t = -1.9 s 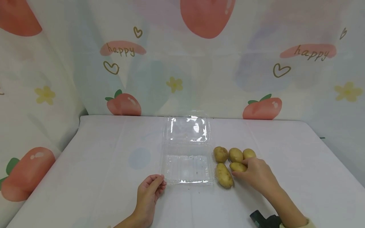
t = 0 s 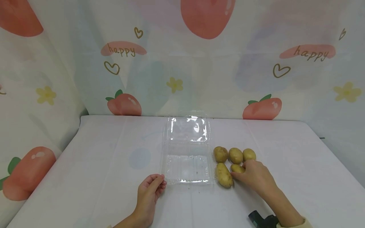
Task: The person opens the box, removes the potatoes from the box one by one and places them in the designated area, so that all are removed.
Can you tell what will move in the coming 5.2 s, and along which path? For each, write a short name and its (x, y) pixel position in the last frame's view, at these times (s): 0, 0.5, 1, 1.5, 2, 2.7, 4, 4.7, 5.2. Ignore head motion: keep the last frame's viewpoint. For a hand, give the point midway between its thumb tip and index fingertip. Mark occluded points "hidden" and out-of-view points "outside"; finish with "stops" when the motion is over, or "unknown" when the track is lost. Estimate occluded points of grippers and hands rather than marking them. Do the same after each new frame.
left hand: (170, 175) (170, 175) (170, 175) (170, 175) (170, 175) (170, 175) (170, 169) (170, 159) (170, 156)
right hand: (243, 175) (244, 175) (244, 175) (243, 174) (243, 174) (244, 172) (250, 169) stops

